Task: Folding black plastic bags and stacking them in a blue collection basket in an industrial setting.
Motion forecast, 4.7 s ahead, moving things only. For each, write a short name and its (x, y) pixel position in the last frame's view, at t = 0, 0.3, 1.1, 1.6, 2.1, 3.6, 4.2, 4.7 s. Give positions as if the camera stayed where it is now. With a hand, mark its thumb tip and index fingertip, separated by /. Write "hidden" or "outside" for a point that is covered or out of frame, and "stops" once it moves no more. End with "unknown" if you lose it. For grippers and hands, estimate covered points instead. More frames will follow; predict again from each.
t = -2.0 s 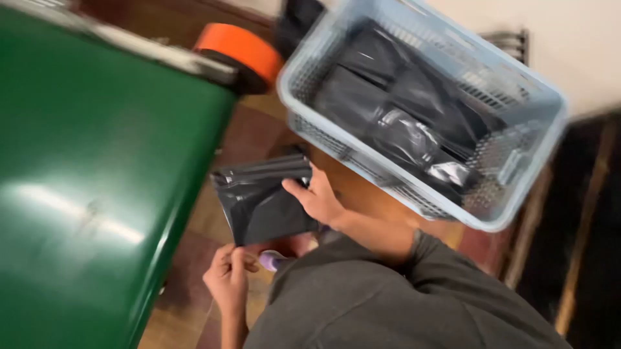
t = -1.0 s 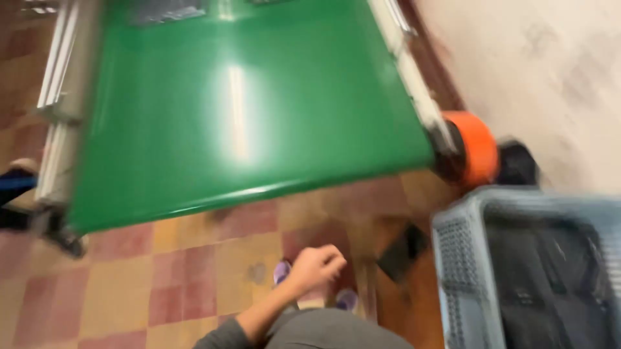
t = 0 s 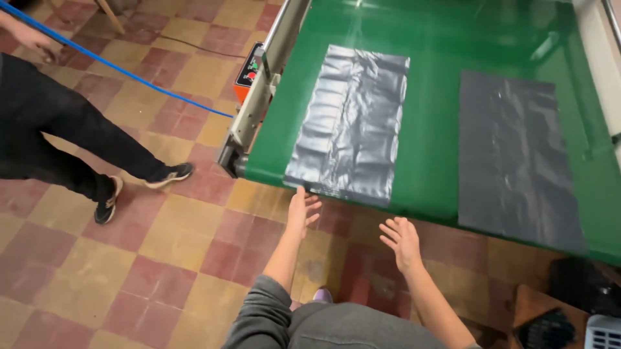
black plastic bag: (351, 124) (356, 138) (320, 193) (314, 202) (318, 178) (330, 207) (350, 208) (357, 212)
left hand: (302, 187)/(309, 191) (294, 190)/(301, 193) (269, 165)/(270, 160) (274, 175)/(264, 159) (294, 165)/(297, 163) (318, 221)/(303, 183) (322, 201)/(320, 222) (345, 202)/(331, 191)
right hand: (405, 219)/(396, 218) (394, 214)/(388, 216) (385, 150)/(364, 158) (347, 163)/(352, 140) (349, 148)/(349, 137) (339, 213)/(353, 184) (349, 244)/(344, 241) (386, 275)/(374, 269)

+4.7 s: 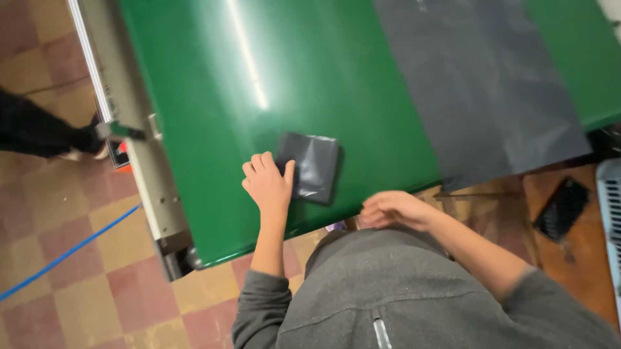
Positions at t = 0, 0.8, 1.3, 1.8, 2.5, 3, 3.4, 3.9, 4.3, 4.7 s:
black plastic bag: (310, 168) (305, 75) (305, 75) (305, 75) (305, 75) (305, 75) (305, 75) (305, 75) (297, 108) (281, 111)
black plastic bag: (480, 82) (470, 33) (401, 35) (415, 20) (435, 10) (441, 39) (454, 40) (459, 28) (312, 89) (310, 92)
left hand: (300, 159)/(280, 158) (466, 121)/(469, 110) (336, 28)/(332, 36) (379, 19)/(367, 16) (393, 43)/(369, 25) (430, 64)/(420, 75) (434, 27)/(414, 39) (431, 44)/(419, 36) (289, 83)/(273, 78) (296, 88)/(278, 83)
right hand: (379, 199)/(367, 199) (592, 85)/(606, 53) outside outside (493, 23)/(486, 15) (434, 98)/(426, 89) (475, 57)/(468, 57) (473, 44)/(473, 24) (326, 90)/(323, 78) (323, 94)/(327, 73)

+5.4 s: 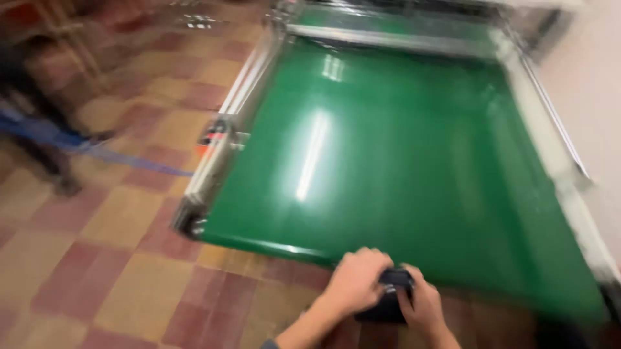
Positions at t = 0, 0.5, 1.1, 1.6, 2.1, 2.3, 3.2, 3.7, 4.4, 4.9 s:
black plastic bag: (386, 301) outside hidden hidden hidden hidden hidden hidden hidden hidden
black plastic bag: (390, 295) outside hidden hidden hidden hidden hidden hidden hidden hidden
black plastic bag: hidden hidden (379, 138) (379, 138) (291, 207) (280, 212) (268, 261) (265, 250) (266, 259) (297, 274)
left hand: (386, 283)/(391, 265) (436, 313)/(418, 317) outside (297, 309)/(283, 286) (255, 288)/(262, 270) (246, 299)/(254, 281) (238, 196)/(236, 191) (216, 207)/(247, 214) (213, 282)/(213, 275) (267, 246)/(261, 262)
right hand: (401, 285)/(407, 264) outside outside unknown

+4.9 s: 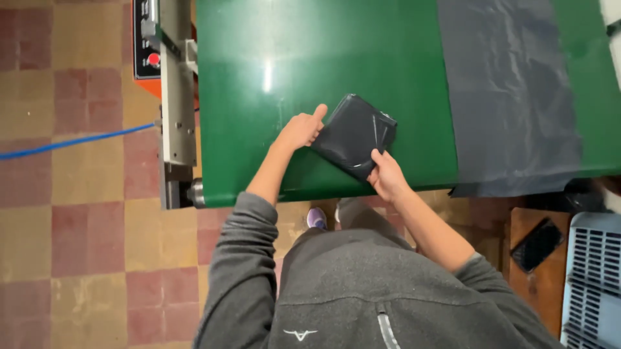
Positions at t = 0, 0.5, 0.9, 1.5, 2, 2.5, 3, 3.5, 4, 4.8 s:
black plastic bag: (355, 136) (351, 141) (373, 141) (373, 141) (373, 141) (373, 141) (373, 141) (373, 141) (373, 141) (447, 117)
black plastic bag: (506, 92) (506, 92) (506, 92) (591, 101) (551, 86) (571, 80) (600, 78) (583, 115) (600, 124) (463, 105)
left hand: (326, 111)/(319, 131) (336, 121)/(317, 126) (479, 191)/(502, 178) (578, 116)/(569, 116) (521, 29)/(505, 28) (493, 46)/(513, 56) (544, 109)/(548, 87) (591, 88)/(556, 115) (591, 106)/(580, 93) (459, 87)/(445, 69)
right hand: (370, 153)/(362, 151) (382, 156)/(372, 162) (479, 203)/(475, 193) outside (617, 31)/outside outside outside (556, 160)/(552, 151) (595, 150)/(597, 151) (479, 110)/(484, 98)

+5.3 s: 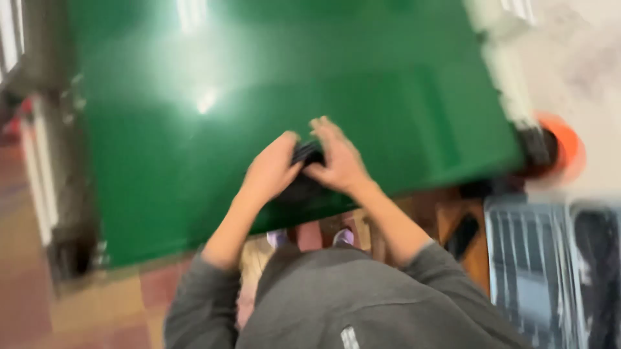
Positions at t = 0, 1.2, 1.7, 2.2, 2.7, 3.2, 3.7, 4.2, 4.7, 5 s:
black plastic bag: (305, 178) (584, 330) hidden hidden hidden hidden hidden hidden hidden hidden
black plastic bag: (307, 171) (588, 330) (598, 321) hidden hidden hidden hidden hidden hidden hidden
black plastic bag: hidden hidden hidden outside (231, 146) (227, 206) (223, 210) (221, 207) (226, 184) (227, 167)
left hand: (299, 158)/(294, 140) (370, 177)/(377, 162) (411, 195)/(418, 181) (329, 216)/(324, 187) (224, 258)/(213, 237) (157, 205)/(158, 200) (149, 167)/(149, 165) (147, 170)/(133, 160) (131, 193)/(188, 186) (167, 190)/(166, 179)
right hand: (306, 164)/(318, 119) (604, 346)/outside (577, 308)/(601, 296) (508, 239)/(526, 215) (296, 244)/(285, 227) (285, 185)/(282, 174) (248, 160)/(242, 138) (246, 157)/(243, 138) (281, 196)/(273, 190) (281, 204)/(274, 194)

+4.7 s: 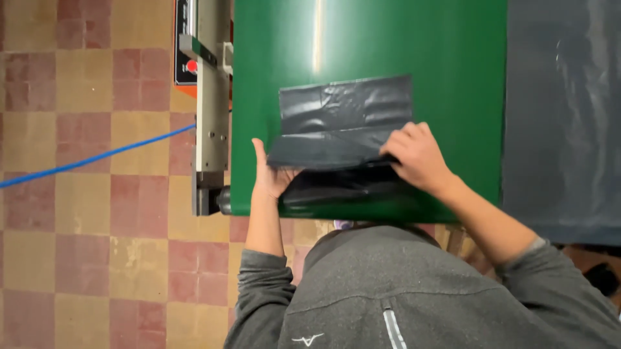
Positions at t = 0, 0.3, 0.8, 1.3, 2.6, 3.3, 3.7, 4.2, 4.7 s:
black plastic bag: (342, 141) (343, 123) (336, 131) (349, 165) (409, 164) (418, 181) stops
black plastic bag: (565, 116) (565, 116) (565, 116) (565, 116) (565, 116) (607, 110) outside (591, 83) outside
left hand: (254, 138)/(299, 137) (280, 139)/(279, 129) (281, 152)/(274, 143) (306, 143)/(301, 127) (369, 140)/(345, 139) (521, 221)/(537, 212) (509, 75)/(500, 79) (482, 67)/(463, 59) (443, 79)/(485, 77)
right hand: (389, 159)/(384, 152) (388, 166)/(383, 155) (362, 87)/(359, 80) (363, 172)/(364, 163) (422, 174)/(411, 172) (607, 217)/(616, 203) outside (581, 30)/(590, 0) outside

